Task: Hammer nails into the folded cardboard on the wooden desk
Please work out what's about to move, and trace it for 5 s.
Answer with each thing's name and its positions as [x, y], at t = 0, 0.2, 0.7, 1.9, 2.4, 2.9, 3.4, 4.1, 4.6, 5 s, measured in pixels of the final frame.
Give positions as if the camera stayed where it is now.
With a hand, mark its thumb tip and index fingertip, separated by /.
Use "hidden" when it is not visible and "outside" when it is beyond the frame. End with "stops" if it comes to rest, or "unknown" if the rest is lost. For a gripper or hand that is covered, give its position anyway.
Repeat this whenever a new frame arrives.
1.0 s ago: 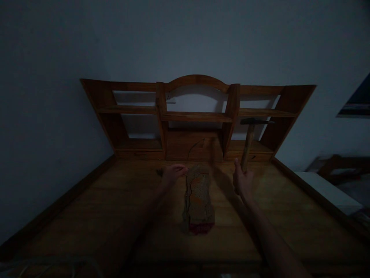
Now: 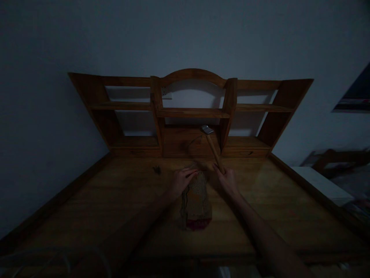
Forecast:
hammer with wooden handle: [214, 150] [217, 147] [221, 144] [224, 172] [212, 188] [213, 187] [213, 186] [212, 186] [214, 187] [215, 188]
left hand: [196, 173]/[199, 170] [197, 174]/[199, 171] [197, 174]/[199, 172] [197, 176]/[199, 176] stops
right hand: [214, 166]/[213, 171] [217, 164]/[215, 170] [219, 163]/[221, 173] [231, 192]/[232, 193] [223, 208]/[225, 209] [225, 209]/[226, 210] [224, 208]/[226, 209] [225, 209]/[225, 209] [226, 209]/[227, 210] [227, 211]/[227, 210]

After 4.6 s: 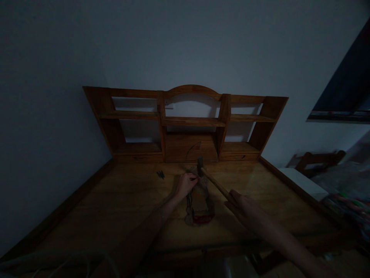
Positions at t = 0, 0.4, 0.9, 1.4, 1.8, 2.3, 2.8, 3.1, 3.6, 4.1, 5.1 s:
hammer with wooden handle: [217, 185] [217, 187] [215, 186] [215, 185] [215, 184] [216, 184] [215, 185] [215, 185] [216, 185] [216, 185] [238, 154]
left hand: [198, 179]/[201, 179] [197, 179]/[200, 180] [198, 179]/[200, 179] [198, 179]/[200, 180] [198, 179]/[200, 179] [198, 179]/[200, 179] [198, 179]/[200, 179] [198, 179]/[200, 180] [198, 179]/[200, 179] [198, 179]/[200, 179] [169, 167]/[170, 168]
right hand: [228, 203]/[228, 204] [228, 205]/[228, 204] [228, 204]/[228, 203] [228, 204]/[228, 202] [228, 203]/[228, 202] [228, 202]/[229, 202] [227, 202]/[228, 203] [228, 204]/[229, 203] [227, 203]/[228, 203] [228, 203]/[228, 203] [230, 166]/[228, 170]

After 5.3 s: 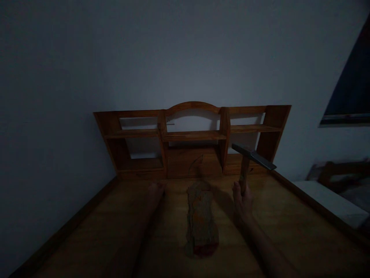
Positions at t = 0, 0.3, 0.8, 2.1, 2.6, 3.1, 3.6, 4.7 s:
hammer with wooden handle: [244, 171] [242, 172] [241, 172] [234, 171] [232, 171] [229, 171] [231, 169] [221, 208]
right hand: [235, 184]/[235, 187] [235, 185]/[235, 188] [234, 185]/[234, 187] [229, 186]/[230, 189] [228, 187]/[229, 189] [226, 187]/[227, 188] [233, 190]/[233, 191] [235, 226]/[237, 227]

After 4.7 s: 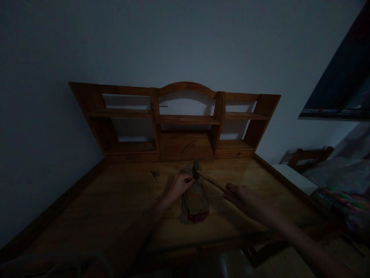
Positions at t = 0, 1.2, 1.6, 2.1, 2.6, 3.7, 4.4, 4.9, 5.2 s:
hammer with wooden handle: [214, 184] [214, 182] [213, 183] [213, 183] [214, 183] [213, 182] [214, 183] [230, 179] [237, 183]
left hand: [195, 180]/[195, 181] [195, 180]/[195, 181] [195, 181]/[195, 181] [195, 181]/[196, 181] [195, 181]/[196, 181] [195, 181]/[196, 182] [195, 181]/[196, 181] [191, 176]/[191, 179] [163, 163]/[165, 164]
right hand: [225, 197]/[227, 197] [225, 195]/[226, 196] [224, 195]/[224, 195] [224, 196]/[226, 196] [224, 195]/[226, 196] [223, 196]/[226, 197] [223, 196]/[224, 195] [239, 192]/[238, 199] [243, 193]/[242, 200]

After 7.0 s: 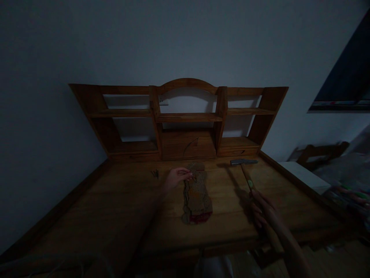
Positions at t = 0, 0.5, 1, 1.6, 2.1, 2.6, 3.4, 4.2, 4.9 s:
hammer with wooden handle: [249, 180] [249, 181] [248, 181] [247, 180] [225, 179] [218, 185] [219, 182] [218, 185] [220, 180]
small metal nail: [191, 175] [194, 179] [196, 182] stops
left hand: [192, 174]/[190, 174] [196, 179]/[194, 179] [197, 182]/[197, 180] [197, 181]/[197, 180] [198, 182]/[198, 181] stops
right hand: [253, 194]/[252, 200] [253, 194]/[250, 198] [253, 193]/[251, 199] [251, 194]/[249, 199] [240, 196]/[236, 192] [232, 199]/[229, 197] [232, 196]/[232, 197] [232, 200]/[230, 199] [233, 194]/[232, 193]

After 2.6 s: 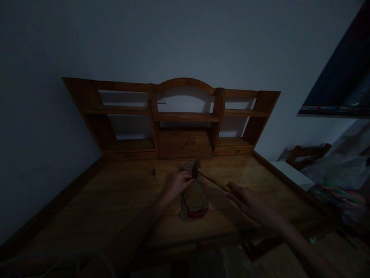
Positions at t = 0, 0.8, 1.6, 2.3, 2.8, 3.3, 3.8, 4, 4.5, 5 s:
hammer with wooden handle: [214, 182] [216, 179] [214, 182] [217, 177] [213, 180] [213, 181] [213, 182] [213, 180] [213, 182] [224, 183]
left hand: [195, 180]/[194, 180] [194, 180]/[195, 181] [193, 181]/[194, 181] [194, 180]/[195, 181] [194, 180]/[195, 182] [194, 181]/[195, 181] [194, 180]/[195, 181] [194, 180]/[195, 181] [194, 180]/[195, 181] [193, 176]/[193, 173]
right hand: [228, 195]/[225, 194] [228, 192]/[228, 194] [228, 196]/[226, 195] [229, 191]/[227, 190] [226, 194]/[227, 197] [226, 194]/[227, 196] [226, 194]/[226, 196] [226, 193]/[225, 194] [225, 195]/[224, 195] [238, 196]/[236, 193]

